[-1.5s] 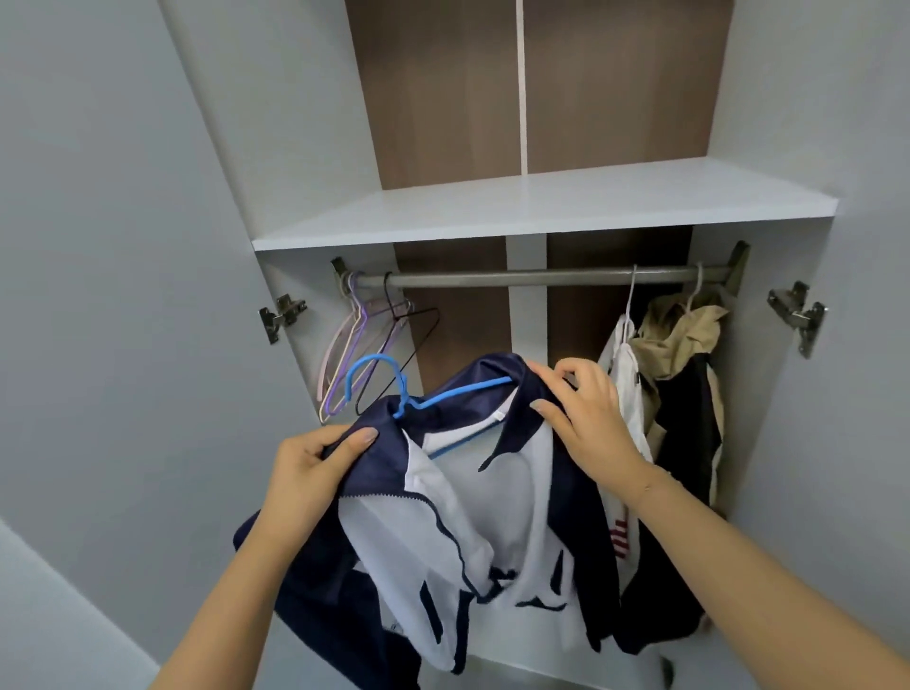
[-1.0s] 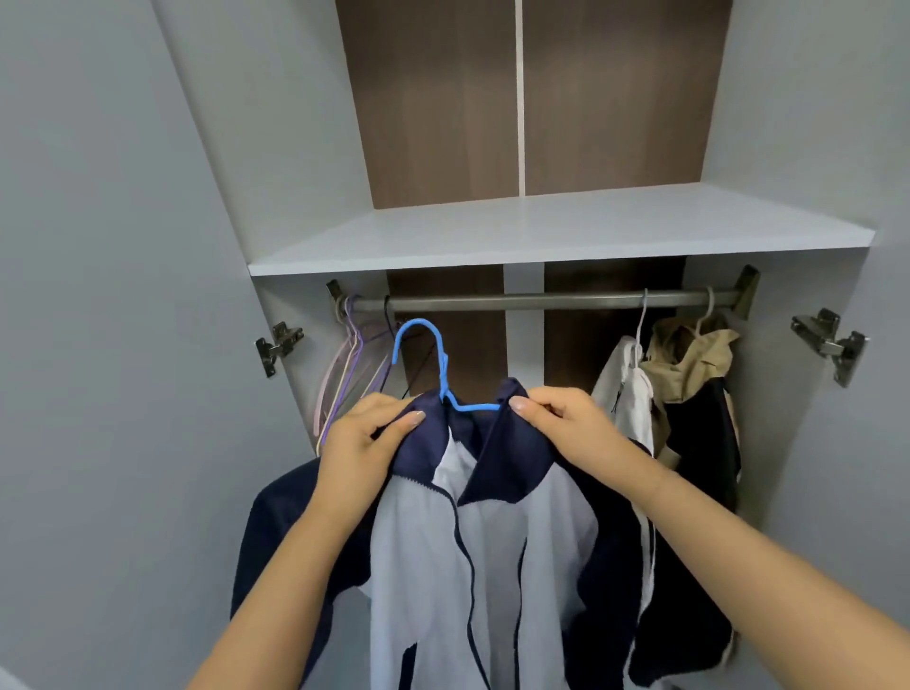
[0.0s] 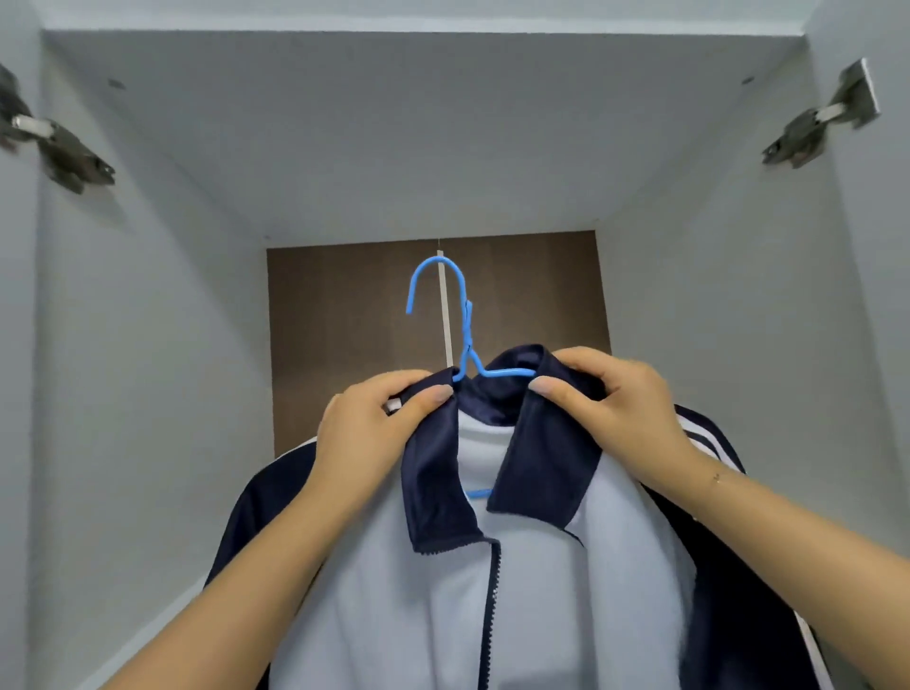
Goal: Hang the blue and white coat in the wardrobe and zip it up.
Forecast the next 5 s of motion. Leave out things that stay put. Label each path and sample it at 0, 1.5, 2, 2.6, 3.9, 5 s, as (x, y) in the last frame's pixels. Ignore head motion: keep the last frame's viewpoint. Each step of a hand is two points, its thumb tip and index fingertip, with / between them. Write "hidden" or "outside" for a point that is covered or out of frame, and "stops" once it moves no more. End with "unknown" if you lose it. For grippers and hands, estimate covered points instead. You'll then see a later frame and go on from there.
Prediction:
blue and white coat: (505, 555) (502, 632) outside outside outside outside
blue hanger: (469, 359) (478, 487) (473, 518) stops
left hand: (443, 381)/(451, 373) (458, 449)/(474, 457) outside outside outside outside
right hand: (533, 374)/(538, 371) (528, 472)/(510, 471) outside outside outside outside

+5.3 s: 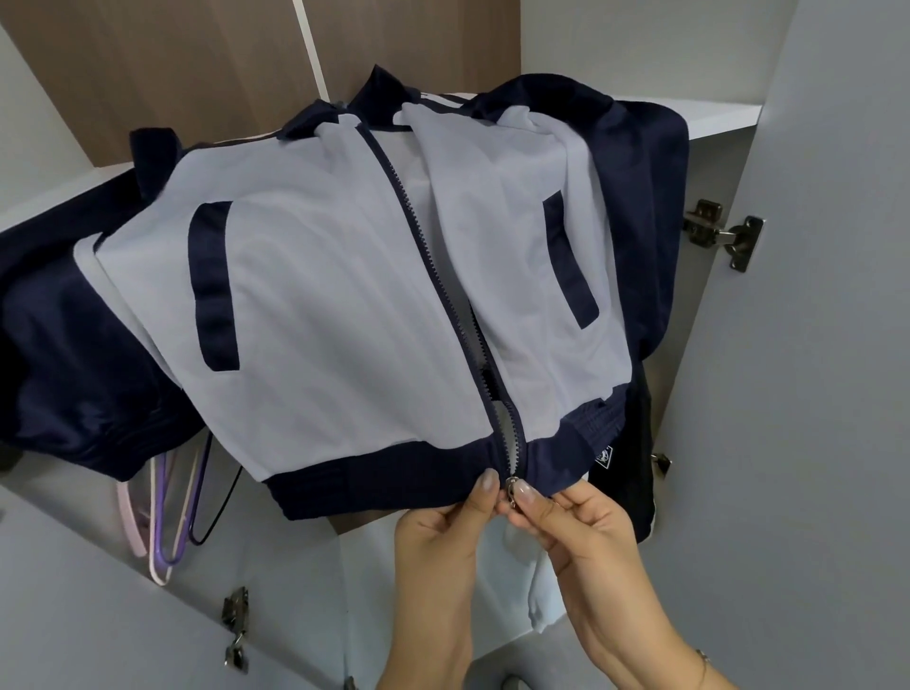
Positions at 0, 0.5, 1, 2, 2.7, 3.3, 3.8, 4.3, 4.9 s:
blue and white coat: (398, 306) (399, 302) (388, 322) (386, 359) (357, 295) (392, 256) (383, 208) (380, 180) (391, 160)
left hand: (497, 480)/(512, 483) (486, 496)/(490, 538) (477, 517)/(459, 595) (479, 542)/(460, 602) (452, 315)/(425, 366) (416, 140)/(393, 170) (412, 77)/(376, 114) (409, 150)/(384, 150) (404, 97)/(397, 110)
right hand: (520, 495)/(508, 477) (497, 513)/(487, 539) (499, 409)/(523, 424) (506, 463)/(539, 461) (454, 251)/(473, 256) (410, 55)/(414, 44) (393, 21)/(390, 7) (381, 32)/(361, 21) outside/(373, 12)

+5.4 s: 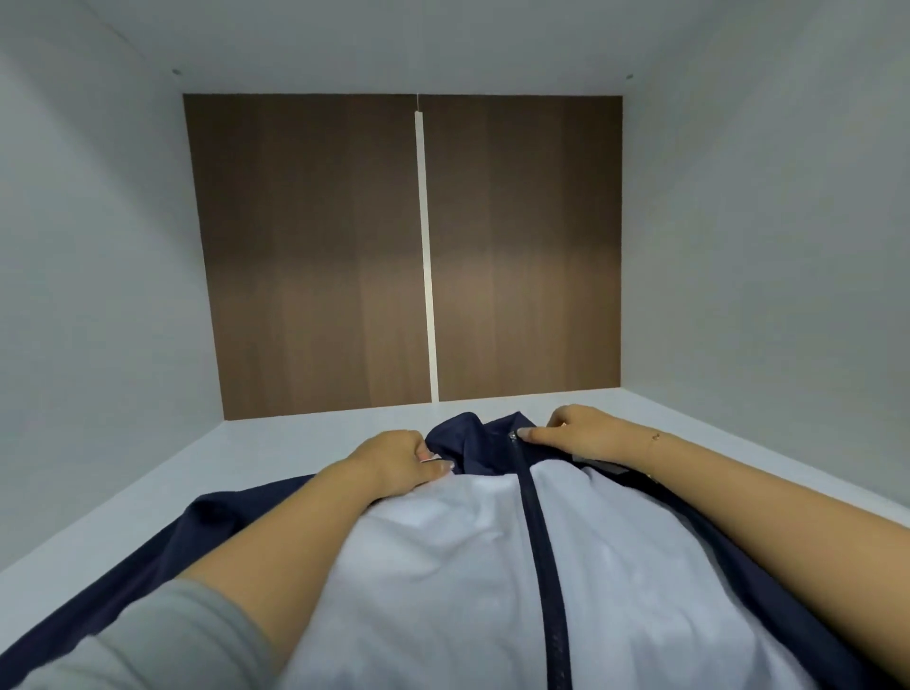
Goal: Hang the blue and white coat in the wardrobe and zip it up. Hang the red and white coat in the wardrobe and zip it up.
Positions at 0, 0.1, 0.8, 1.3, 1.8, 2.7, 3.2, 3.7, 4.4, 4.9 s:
blue and white coat: (498, 583) (500, 619) hidden outside outside outside outside hidden hidden hidden
blue hanger: hidden hidden outside outside (570, 626) outside hidden hidden hidden hidden
left hand: (449, 460)/(421, 469) (458, 479)/(420, 491) outside outside outside outside unknown
right hand: (517, 426)/(547, 444) (531, 442)/(567, 473) outside outside (594, 682)/outside unknown

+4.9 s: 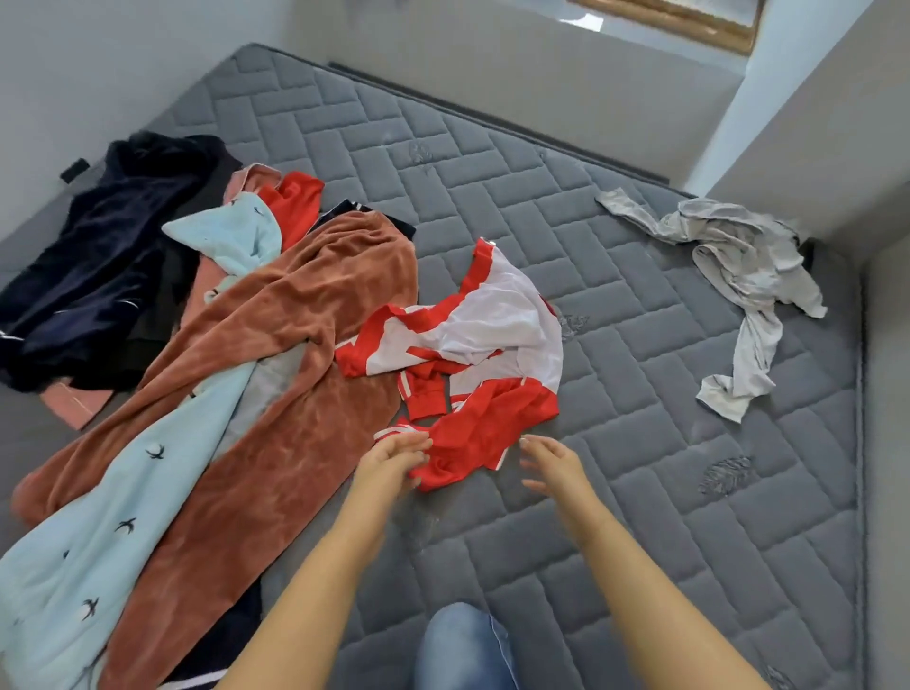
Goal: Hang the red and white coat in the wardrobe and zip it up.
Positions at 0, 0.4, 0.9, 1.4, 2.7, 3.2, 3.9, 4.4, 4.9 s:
red and white coat: (466, 359) (470, 357) (502, 347) (496, 385) (221, 666) (244, 603) outside outside hidden
left hand: (423, 457)/(435, 437) (453, 420)/(460, 406) (433, 416)/(441, 405) (497, 367)/(524, 382) outside (152, 686)/(151, 668) outside/(46, 661) unknown
right hand: (521, 437)/(519, 437) (532, 376)/(536, 398) (599, 351)/(580, 348) (539, 373)/(516, 372) outside/(299, 664) (244, 596)/(251, 616) outside unknown

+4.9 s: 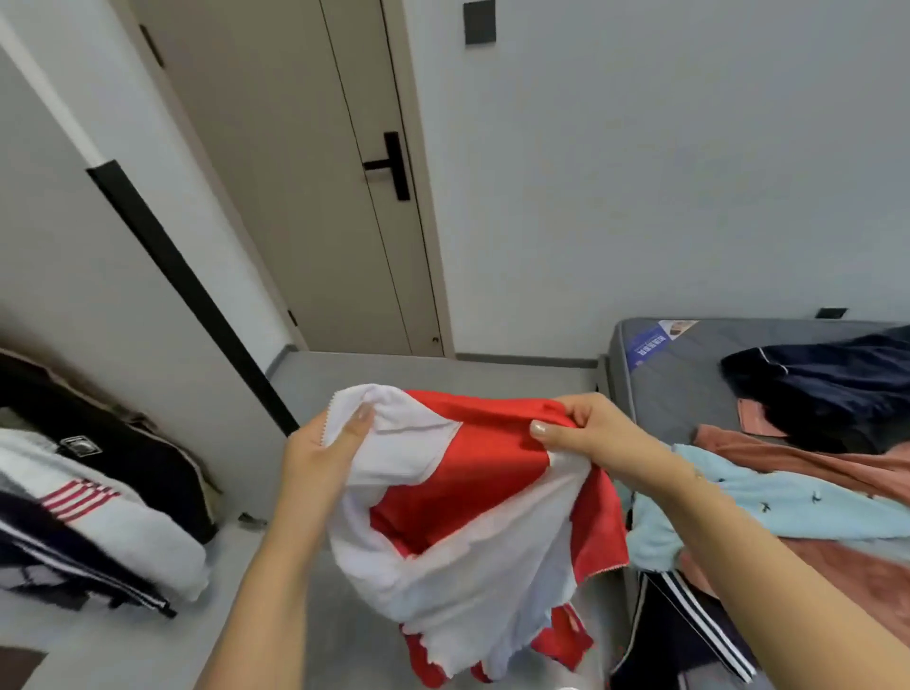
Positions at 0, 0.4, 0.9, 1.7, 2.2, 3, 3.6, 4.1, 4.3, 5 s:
red and white coat: (469, 519) (298, 512) (35, 613) outside outside outside outside outside outside outside
left hand: (368, 399)/(380, 405) (213, 456)/(244, 457) outside outside outside outside outside outside outside outside
right hand: (521, 429)/(518, 437) (301, 366)/(313, 386) outside outside outside outside outside outside outside outside

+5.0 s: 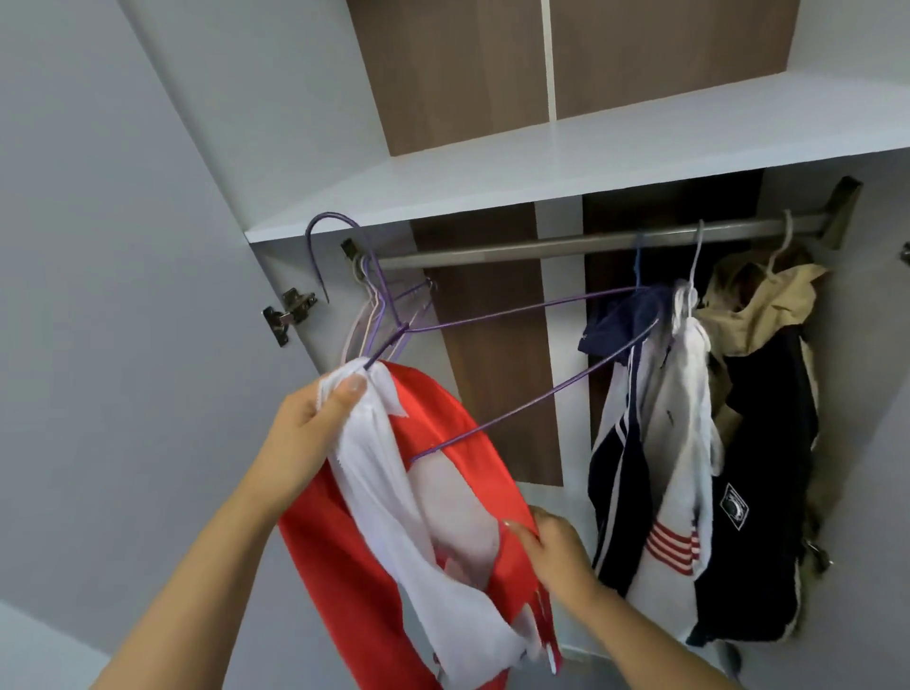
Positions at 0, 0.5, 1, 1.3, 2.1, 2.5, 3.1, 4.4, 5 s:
red and white coat: (419, 534) (444, 529) (508, 534) (498, 516) (467, 519) (484, 473) (421, 217) (539, 178) (539, 178)
dark purple wire hanger: (455, 377) (442, 494) (488, 464) (469, 448) (473, 406) (473, 353) (378, 35) (533, 140) (533, 140)
left hand: (357, 373)/(381, 387) (363, 479)/(335, 507) (436, 481)/(409, 503) (409, 471)/(386, 490) (397, 429)/(405, 428) (432, 349)/(427, 312) (395, 17)/(399, 72) (495, 85)/(502, 92) (438, 160)/(454, 152)
right hand: (506, 517)/(506, 517) (544, 365)/(556, 385) (513, 342)/(525, 366) (529, 326)/(531, 353) (516, 377)/(513, 403) (501, 308)/(521, 351) (456, 9)/(455, 12) (579, 78)/(576, 85) (516, 159)/(499, 166)

